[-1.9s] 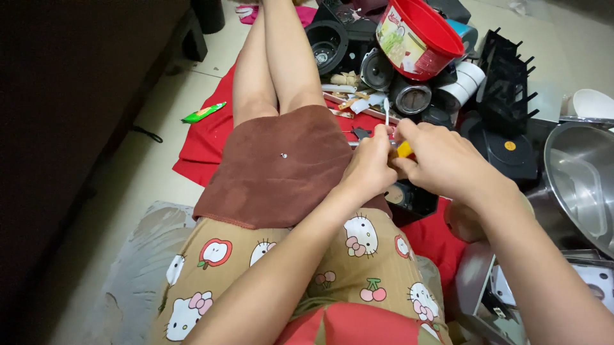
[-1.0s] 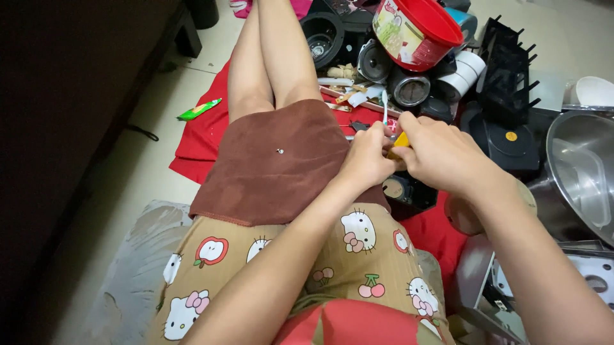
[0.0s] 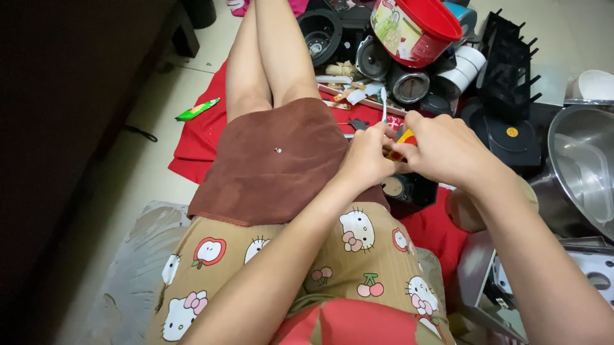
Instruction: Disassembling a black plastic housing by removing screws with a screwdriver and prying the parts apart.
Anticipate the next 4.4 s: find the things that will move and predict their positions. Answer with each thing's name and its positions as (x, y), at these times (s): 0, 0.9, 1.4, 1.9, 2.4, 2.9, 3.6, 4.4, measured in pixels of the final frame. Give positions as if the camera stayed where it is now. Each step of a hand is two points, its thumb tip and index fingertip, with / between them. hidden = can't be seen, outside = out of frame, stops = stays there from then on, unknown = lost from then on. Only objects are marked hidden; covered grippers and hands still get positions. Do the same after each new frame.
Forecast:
left hand: (412, 167)/(394, 141) (403, 162)/(394, 140) (397, 159)/(392, 139) (408, 162)/(394, 141) (404, 164)/(396, 145) (403, 166)/(392, 146) (399, 166)/(391, 147) (385, 162)/(382, 137)

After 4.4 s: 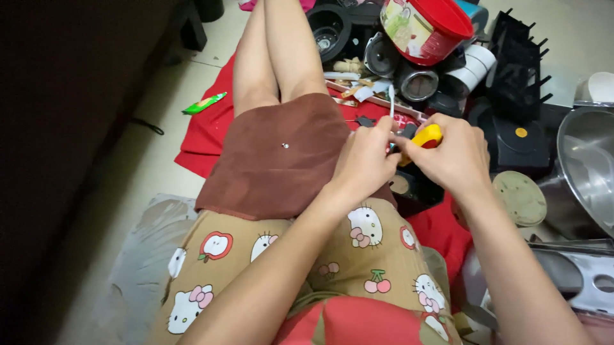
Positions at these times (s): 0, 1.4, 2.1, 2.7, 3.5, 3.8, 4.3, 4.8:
yellow and red screwdriver: (425, 137) (344, 130) (354, 127) (352, 126) (339, 133) (336, 135) (338, 135) (363, 126)
small silver screw: hidden (260, 97) (286, 129) (270, 125) (245, 117) (243, 117) (247, 119) (263, 114)
left hand: (396, 158)/(393, 132) (270, 128)/(271, 125) (258, 130)/(258, 121) (290, 131)/(286, 135) (242, 117)/(244, 115) (240, 117)/(242, 111) (246, 119)/(244, 111) (264, 116)/(260, 106)
right hand: (403, 146)/(420, 139) (368, 117)/(349, 121) (377, 115)/(355, 122) (375, 114)/(357, 116) (357, 118)/(349, 123) (351, 118)/(352, 124) (350, 119)/(357, 121) (381, 114)/(379, 109)

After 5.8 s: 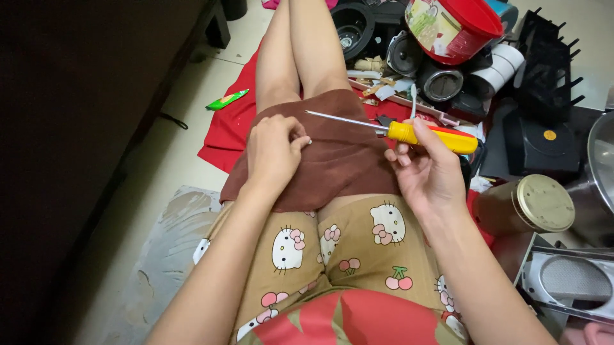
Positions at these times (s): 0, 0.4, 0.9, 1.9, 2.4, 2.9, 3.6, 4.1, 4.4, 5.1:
yellow and red screwdriver: (399, 131) (406, 129) (410, 126) (403, 130) (404, 131) (403, 132) (395, 133) (398, 138) (430, 126) (414, 129)
small silver screw: hidden hidden hidden (301, 114) (303, 121) (302, 118) (298, 112) (306, 114) (329, 99) (313, 113)
left hand: (307, 141)/(302, 141) (314, 140)/(309, 140) (299, 114)/(294, 112) (296, 115)/(299, 118) (300, 118)/(301, 122) (299, 115)/(300, 118) (344, 114)/(350, 115) (348, 115)/(356, 123) (314, 110)/(330, 125) (305, 107)/(317, 114)
right hand: (421, 120)/(413, 117) (430, 120)/(421, 116) (434, 112)/(432, 109) (420, 120)/(421, 110) (416, 126)/(420, 113) (415, 130)/(418, 115) (407, 130)/(407, 118) (424, 128)/(424, 124) (474, 115)/(470, 124) (456, 114)/(449, 119)

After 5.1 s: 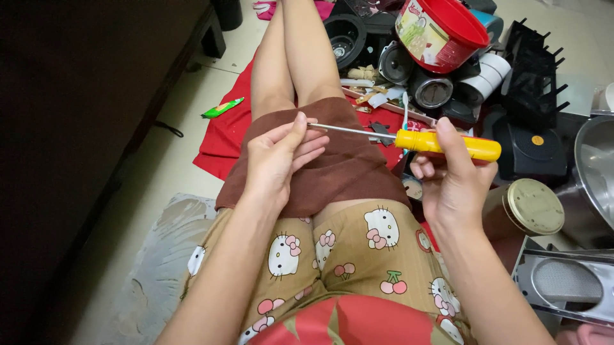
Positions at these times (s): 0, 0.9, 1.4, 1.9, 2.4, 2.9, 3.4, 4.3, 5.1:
yellow and red screwdriver: (407, 139) (526, 180) (509, 187) (535, 183) (521, 185) (495, 181) (483, 180) (466, 163) (451, 155)
black plastic speaker housing: (414, 182) (443, 172) (443, 175) (448, 170) (445, 168) (442, 173) (439, 173) (438, 173) (433, 173)
small silver screw: (309, 124) (433, 159) (424, 167) (441, 154) (431, 160) (417, 165) (413, 169) hidden hidden
left hand: (301, 118)/(313, 124) (456, 224)/(453, 213) (453, 214)/(457, 218) (440, 206)/(443, 208) (447, 207)/(450, 204) (443, 211)/(444, 216) (445, 210)/(443, 211) (445, 210)/(443, 213) (437, 213)/(436, 217)
right hand: (446, 124)/(440, 129) (566, 173)/(569, 181) (543, 178)/(543, 182) (577, 178)/(573, 182) (560, 179)/(558, 183) (523, 173)/(528, 177) (508, 171)/(508, 180) (478, 149)/(484, 159) (448, 143)/(468, 143)

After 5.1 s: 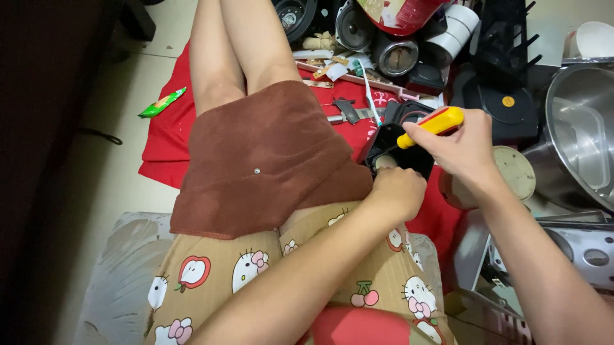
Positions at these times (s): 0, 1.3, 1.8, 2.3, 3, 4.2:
yellow and red screwdriver: (413, 137) (395, 120) (389, 114) (393, 115) (388, 120) (387, 111)
black plastic speaker housing: (398, 153) (404, 179) stops
left hand: (405, 194)/(404, 199) (377, 150)/(359, 110) (390, 145)/(364, 112) (389, 143)/(370, 116) (384, 145)/(364, 114) (384, 148)/(363, 115)
right hand: (408, 125)/(430, 121) (381, 129)/(402, 123) (384, 124)/(403, 110) (381, 116)/(408, 112) (385, 127)/(397, 109) (374, 121)/(395, 106)

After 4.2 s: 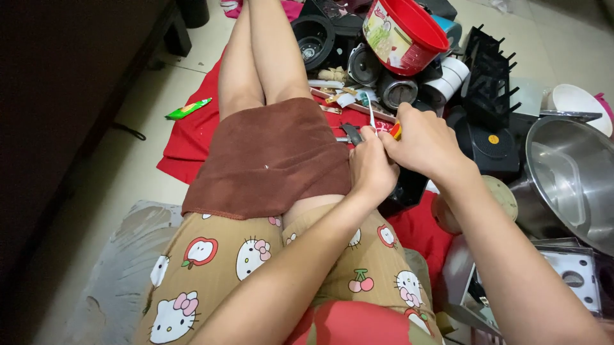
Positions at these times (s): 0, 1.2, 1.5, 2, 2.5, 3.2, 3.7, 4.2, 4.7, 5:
left hand: (390, 165)/(373, 135) (397, 164)/(376, 140) (397, 163)/(375, 140) (394, 165)/(377, 142) (395, 167)/(372, 137) (395, 169)/(375, 142) (393, 152)/(380, 130) (389, 146)/(377, 126) (388, 146)/(379, 122) (389, 148)/(388, 129)

